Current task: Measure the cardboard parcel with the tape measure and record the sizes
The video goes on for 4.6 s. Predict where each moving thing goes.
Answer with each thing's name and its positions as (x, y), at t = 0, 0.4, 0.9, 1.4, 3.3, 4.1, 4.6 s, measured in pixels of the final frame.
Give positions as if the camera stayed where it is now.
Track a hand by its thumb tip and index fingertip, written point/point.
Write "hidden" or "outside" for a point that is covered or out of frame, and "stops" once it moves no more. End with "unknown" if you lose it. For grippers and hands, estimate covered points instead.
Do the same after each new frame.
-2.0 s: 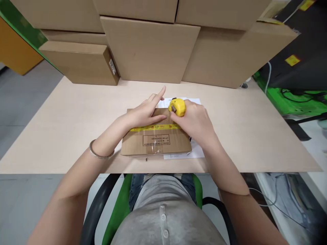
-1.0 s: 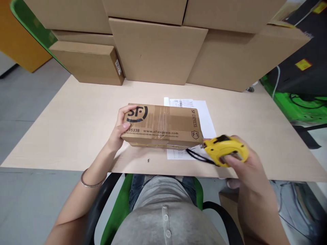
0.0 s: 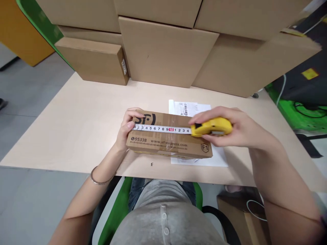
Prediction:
yellow tape measure: (213, 127) (233, 136) (159, 120) (174, 83) (168, 135) stops
black pen: hidden hidden (220, 145) (220, 145) (228, 155) (227, 150) (226, 149)
left hand: (133, 123)/(141, 119) (132, 122)/(141, 118) (113, 125)/(138, 110) (139, 117)/(144, 113) (147, 117)/(145, 120) (145, 119)/(144, 114) (145, 119)/(144, 116)
right hand: (204, 139)/(196, 125) (222, 145)/(224, 130) (161, 133)/(148, 117) (169, 92)/(158, 67) (198, 149)/(206, 153) (199, 150)/(208, 156) (199, 149)/(208, 156)

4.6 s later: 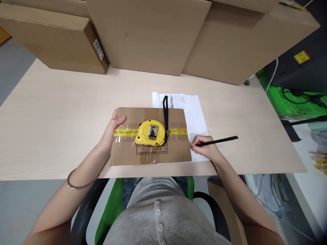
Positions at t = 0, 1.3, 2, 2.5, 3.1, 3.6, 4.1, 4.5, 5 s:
yellow tape measure: (152, 133) (152, 133) (152, 133) (152, 133) (152, 133) (154, 137) (155, 136) (136, 127) (140, 127)
black pen: (215, 142) (216, 143) (216, 141) (213, 135) (192, 121) stops
left hand: (125, 116)/(126, 111) (126, 115)/(126, 113) (126, 116)/(127, 114) (125, 116)/(127, 114) (128, 117)/(126, 110) (119, 120)/(126, 108) (122, 122)/(127, 108) (108, 114)/(126, 114) (119, 126)/(128, 114)
right hand: (188, 144)/(197, 149) (189, 144)/(200, 150) (189, 144)/(198, 149) (189, 141)/(199, 147) (194, 112)/(195, 118) (147, 151)/(150, 127) (149, 151)/(144, 124) (131, 135)/(110, 121) (134, 134)/(120, 127)

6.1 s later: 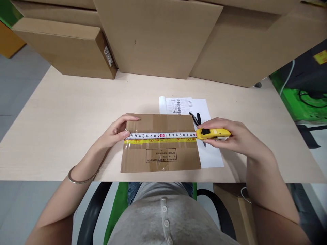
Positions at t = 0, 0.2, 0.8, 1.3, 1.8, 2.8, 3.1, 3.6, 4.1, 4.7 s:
small taped cardboard parcel: (161, 142) (161, 142) (161, 142) (163, 143) (166, 142) (164, 140) (164, 140) (164, 142) (163, 141) (164, 134)
yellow tape measure: (214, 134) (213, 133) (148, 133) (133, 140) (195, 115) (198, 189) (199, 188) (189, 122) (215, 130) (232, 162)
left hand: (128, 134)/(136, 120) (128, 133)/(136, 120) (101, 114)/(137, 118) (101, 133)/(139, 119) (145, 144)/(148, 108) (178, 143)/(189, 107) (177, 142)/(186, 107) (176, 144)/(187, 100) (125, 118)/(141, 123) (126, 131)/(132, 115)
right hand: (205, 141)/(200, 129) (206, 142)/(198, 129) (145, 144)/(130, 129) (136, 150)/(117, 135) (187, 122)/(192, 101) (193, 191)/(207, 171) (192, 189)/(209, 170) (186, 129)/(190, 107) (213, 127)/(214, 133) (225, 164)/(223, 148)

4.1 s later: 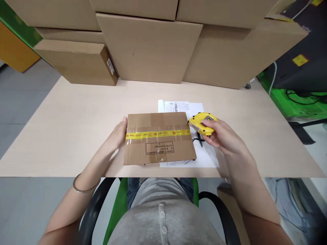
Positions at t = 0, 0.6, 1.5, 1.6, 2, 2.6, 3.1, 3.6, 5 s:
small taped cardboard parcel: (159, 137) (158, 128) (161, 129) (161, 128) (161, 126) (161, 127) (162, 132) (156, 138) hidden
yellow tape measure: (203, 124) (219, 151) (155, 121) (186, 116) (223, 119) (208, 122) (138, 119) (155, 122) (158, 126)
black pen: (199, 138) hidden hidden hidden hidden hidden hidden hidden (201, 124)
left hand: (124, 116)/(139, 122) (124, 124)/(129, 112) (123, 120)/(126, 116) (125, 121)/(128, 115) (125, 120)/(128, 115) (125, 119)/(129, 115) (132, 156)/(127, 112) (133, 118)/(137, 117) unknown
right hand: (200, 120)/(202, 126) (211, 151)/(210, 138) (157, 127)/(138, 116) (184, 128)/(169, 113) (217, 130)/(210, 115) (203, 133)/(192, 117) (137, 128)/(117, 118) (149, 133)/(142, 102) (198, 127)/(198, 141)

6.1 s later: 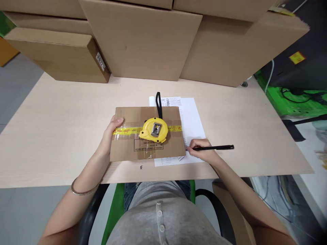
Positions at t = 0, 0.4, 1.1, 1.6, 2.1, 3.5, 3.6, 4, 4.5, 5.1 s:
small taped cardboard parcel: (148, 133) (148, 133) (151, 136) (151, 136) (151, 136) (151, 136) (151, 137) (150, 136) (149, 139) (147, 140)
yellow tape measure: (154, 130) (154, 130) (154, 130) (154, 130) (154, 130) (154, 130) (154, 130) (154, 130) (158, 136) (124, 127)
black pen: (210, 148) (211, 147) (212, 147) (213, 147) (216, 150) (214, 145) (212, 138) (192, 131) (189, 130) (181, 129)
left hand: (124, 118)/(128, 119) (124, 118)/(128, 118) (127, 121)/(130, 120) (129, 121)/(131, 119) (129, 121)/(131, 118) (128, 121)/(130, 119) (128, 121)/(130, 119) (127, 119)/(127, 115) (110, 119)/(128, 120) (104, 118)/(126, 117)
right hand: (187, 148)/(196, 152) (187, 148)/(195, 152) (187, 148)/(196, 152) (187, 148)/(197, 152) (189, 148)/(199, 153) (189, 147)/(198, 150) (189, 142)/(199, 148) (188, 131)/(198, 142) (152, 143)/(154, 122) (120, 136)/(110, 119)

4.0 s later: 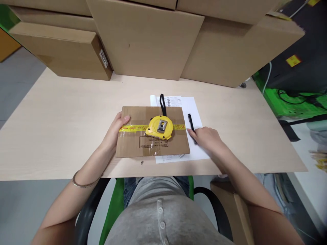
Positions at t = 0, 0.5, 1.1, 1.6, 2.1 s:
yellow tape measure: (160, 127) (159, 130) (127, 120) (129, 125) (131, 124)
black pen: (192, 128) (189, 127) (183, 124) stops
left hand: (129, 114)/(130, 111) (113, 113)/(131, 116) (108, 112)/(128, 112) (119, 122)/(129, 115) (119, 124)/(130, 116)
right hand: (188, 129)/(198, 139) (155, 137)/(156, 118) (124, 129)/(115, 112) (124, 133)/(118, 119) (128, 133)/(122, 119)

